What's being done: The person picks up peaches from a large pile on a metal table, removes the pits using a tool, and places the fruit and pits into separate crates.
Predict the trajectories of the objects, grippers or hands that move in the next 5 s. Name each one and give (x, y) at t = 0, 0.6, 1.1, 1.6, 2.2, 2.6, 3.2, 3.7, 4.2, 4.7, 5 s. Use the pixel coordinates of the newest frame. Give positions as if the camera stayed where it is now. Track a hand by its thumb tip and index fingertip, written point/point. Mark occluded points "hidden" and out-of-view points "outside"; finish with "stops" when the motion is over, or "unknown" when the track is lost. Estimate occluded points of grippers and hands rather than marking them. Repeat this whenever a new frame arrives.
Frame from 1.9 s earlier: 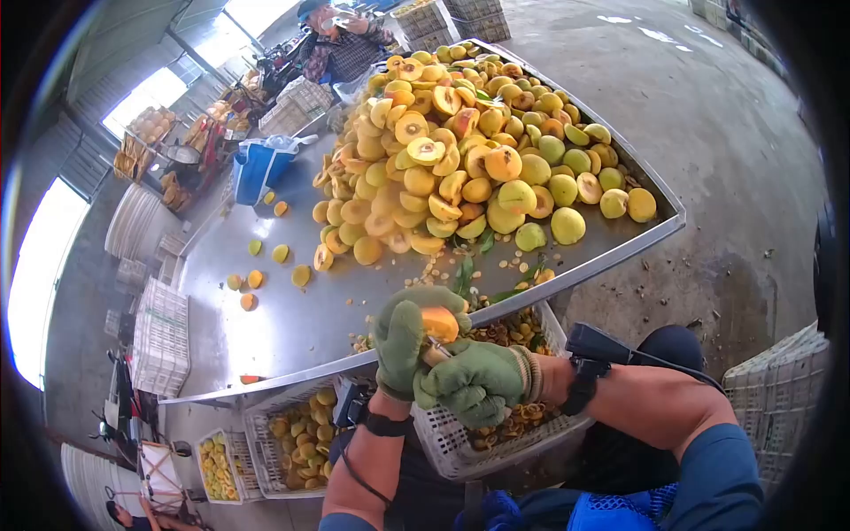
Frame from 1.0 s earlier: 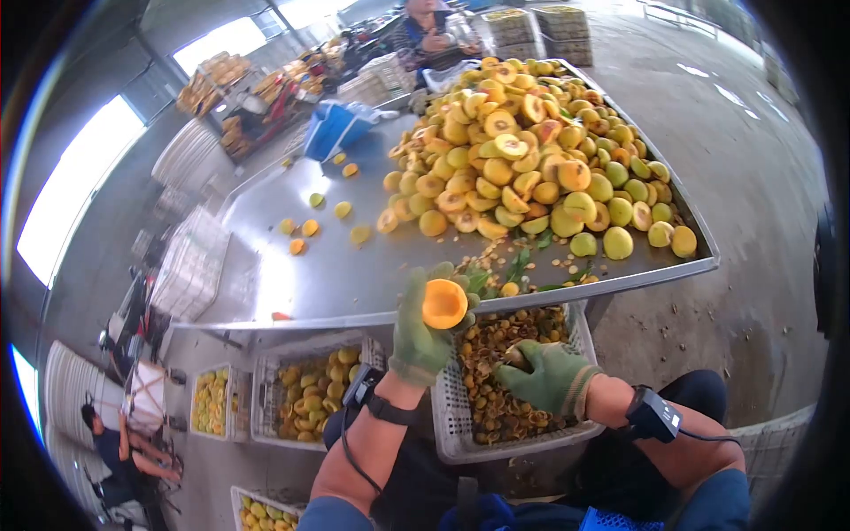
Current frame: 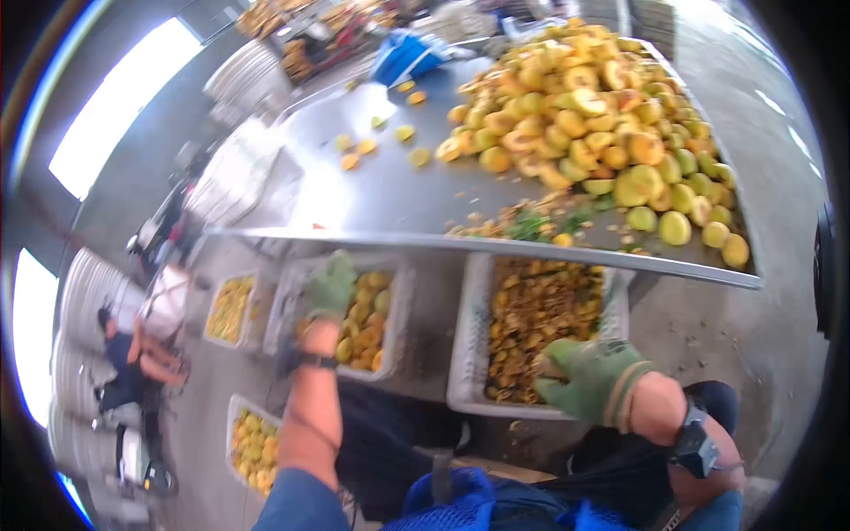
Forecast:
metal pitting tool: (546, 364) (593, 285) (593, 201) (569, 223) (561, 239) (556, 247) (561, 252) stops
yellow-orange peach half: hidden (502, 130) (548, 192) (545, 213) (546, 221) (549, 218) (559, 221) (561, 221) (562, 218) (568, 225) (569, 225)
left hand: (344, 258)/(352, 265) (520, 136)/(500, 132) (550, 182)/(549, 177) (539, 199)/(555, 195) (554, 206)/(564, 210) (551, 205)/(562, 204) (562, 211)/(574, 211) (561, 208)/(568, 200) (553, 210)/(558, 196) (561, 198)/(573, 208) (563, 199)/(573, 208)
right hand: (540, 384)/(550, 376) (587, 300)/(591, 304) (582, 208)/(579, 229) (563, 232)/(573, 234) (557, 244)/(572, 248) (551, 253)/(558, 256) (558, 265)/(565, 259) (556, 264)/(562, 264) (552, 277)/(547, 278) (550, 267)/(547, 274) (555, 270)/(555, 273)

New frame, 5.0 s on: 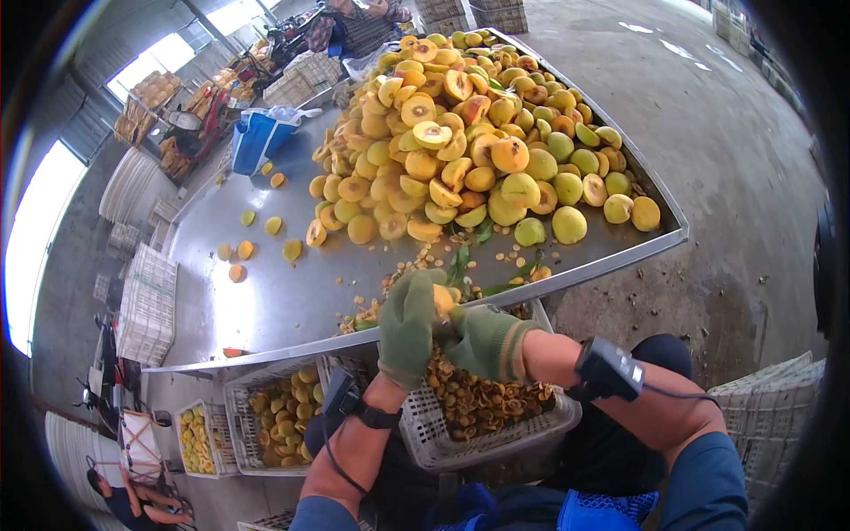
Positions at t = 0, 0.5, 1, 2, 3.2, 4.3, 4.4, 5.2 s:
metal pitting tool: (444, 327) (451, 326) (451, 325) hidden (449, 353) (479, 414) (499, 398) (478, 280)
yellow-orange peach half: (438, 301) (446, 303) (449, 303) (425, 302) (394, 322) hidden hidden hidden
orange peach half with dark center: (424, 230) (424, 230) (424, 230) (424, 230) (424, 230) (424, 230) (426, 237) (444, 303)
left hand: (421, 280)/(439, 277) (425, 280)/(444, 279) (426, 282)/(443, 279) (448, 297)/(465, 284) (357, 310)/(395, 287) (385, 288)/(373, 278) (417, 232)/(396, 228) (405, 281)/(428, 276)
right hand: (446, 342)/(448, 343) (452, 342)/(454, 342) (450, 350)/(444, 350) (455, 364)/(458, 358) (436, 376)/(442, 401) (477, 437)/(490, 414) (492, 417)/(507, 398) (463, 300)/(459, 296)

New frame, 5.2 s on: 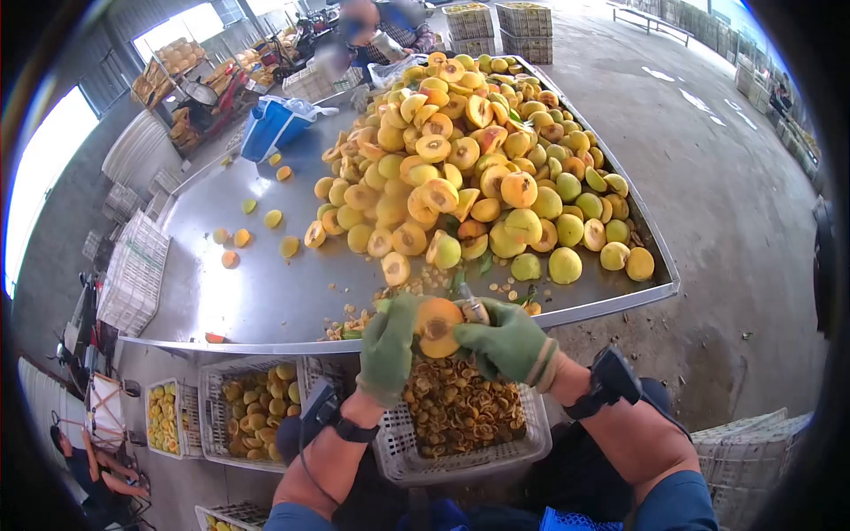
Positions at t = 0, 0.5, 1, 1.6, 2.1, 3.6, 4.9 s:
metal pitting tool: (474, 311) (482, 305) (466, 351) (445, 405) (443, 403) hidden (450, 421)
orange peach half with dark center: (437, 327) (448, 331) (427, 393) (422, 397) (426, 396) (430, 400) (432, 400)
left hand: (402, 301)/(424, 299) (411, 398)/(407, 367) (450, 405)/(444, 361) (392, 379)/(423, 355) (418, 378)/(429, 360) (440, 402)/(450, 379) (446, 395)/(458, 374)
right hand: (457, 328)/(453, 323) (458, 332)/(451, 336) (440, 396)/(431, 387) (445, 428)/(462, 412) (439, 430)/(450, 415) (445, 436)/(439, 419) (446, 447)/(449, 440)

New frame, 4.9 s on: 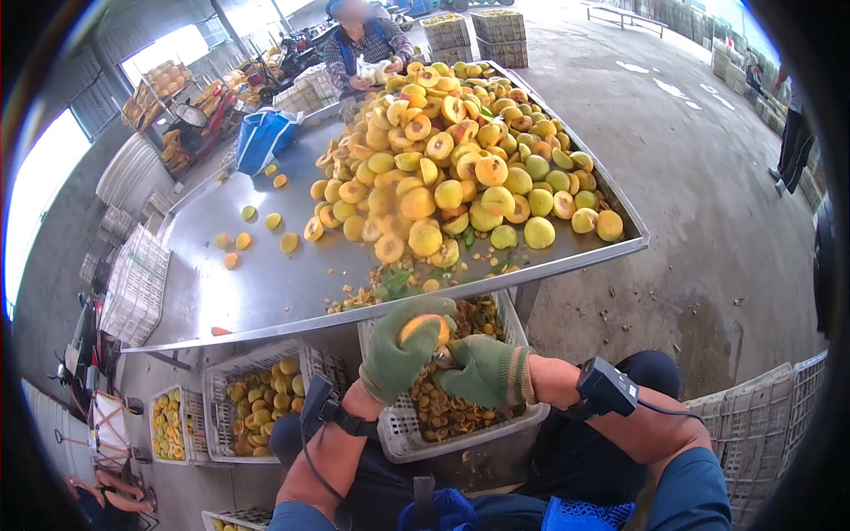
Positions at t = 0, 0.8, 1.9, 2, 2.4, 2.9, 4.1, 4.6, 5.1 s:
metal pitting tool: (442, 357) (441, 358) (442, 379) (440, 383) (457, 299) (425, 283) (427, 296) (428, 311) (431, 340)
yellow peach half: (389, 248) (389, 248) (389, 248) (389, 248) (388, 249) (414, 276) (423, 280) (422, 287) (414, 286)
left hand: (435, 325)/(445, 308) (416, 331)/(416, 292) (297, 379)/(290, 374) (289, 364)/(284, 361) (394, 240)/(377, 239) (401, 259)/(425, 262) (407, 273)/(422, 270) (410, 274)/(423, 268) (415, 279)/(429, 260)
right hand: (440, 381)/(443, 379) (438, 385)/(446, 404) (428, 388)/(456, 395) (428, 395)/(450, 391) (444, 314)/(455, 320) (415, 294)/(411, 289) (420, 318)/(432, 307) (417, 331)/(421, 334) (423, 314)/(435, 334)

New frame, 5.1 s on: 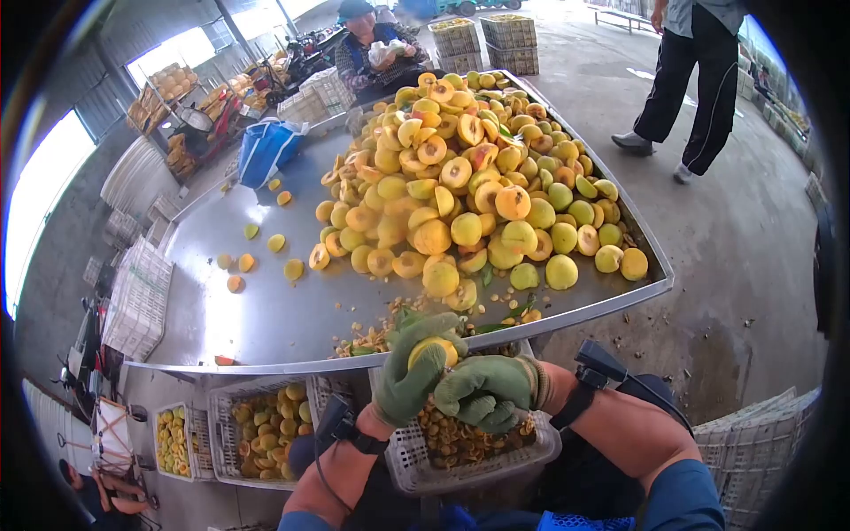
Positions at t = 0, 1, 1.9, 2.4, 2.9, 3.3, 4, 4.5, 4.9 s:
metal pitting tool: (448, 402) (457, 478) (514, 303) (453, 352) (439, 362) (442, 368) (438, 374) stops
greenish-yellow peach half: (441, 277) (441, 277) (434, 319) (429, 349) (429, 358) stops
left hand: (435, 349)/(449, 322) (287, 383)/(273, 372) (476, 339)/(491, 286) (400, 336)/(432, 320) (401, 338)/(428, 322) (412, 338)/(431, 332) (405, 341)/(425, 335) (417, 332)/(438, 335) (405, 337)/(429, 335)
right hand: (443, 389)/(456, 409) (449, 499)/(464, 485) (496, 316)/(496, 325) (439, 365)/(440, 367) (442, 384)/(449, 363) (441, 388)/(447, 373) (435, 396)/(434, 386) (446, 382)/(450, 364) (435, 390)/(444, 374)

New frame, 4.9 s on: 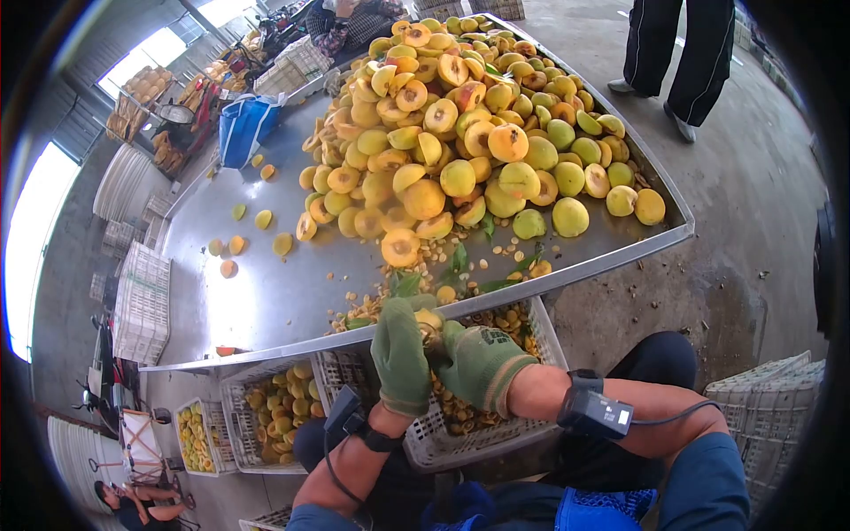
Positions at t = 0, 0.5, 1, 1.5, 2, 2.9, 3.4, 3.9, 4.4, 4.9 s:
metal pitting tool: (436, 342) (439, 340) (435, 338) hidden hidden (462, 396) (467, 449) (493, 351) (447, 298) (433, 307)
greenish-yellow peach half: (428, 325) (429, 320) (426, 324) (432, 321) (442, 342) (405, 379) hidden hidden hidden hidden
yellow peach half with reddish center: (400, 247) (400, 247) (400, 247) (400, 247) (400, 247) (400, 247) (400, 247) (407, 267) (416, 294) (417, 295)
left hand: (394, 308)/(424, 302) (401, 305)/(426, 300) (396, 311)/(417, 302) (401, 304)/(423, 304) (407, 317)/(436, 319) (360, 356)/(420, 338) (295, 392)/(282, 378) (407, 243)/(381, 244) (394, 277)/(408, 258) (390, 278)/(412, 263)
right hand: (436, 364)/(445, 344) (443, 358)/(448, 335) (439, 365)/(446, 348) (436, 370)/(436, 349) (435, 389)/(427, 378) (463, 422)/(471, 458) (466, 479)/(472, 456) (485, 371)/(504, 364) (428, 313)/(444, 319) (428, 320)/(446, 315)

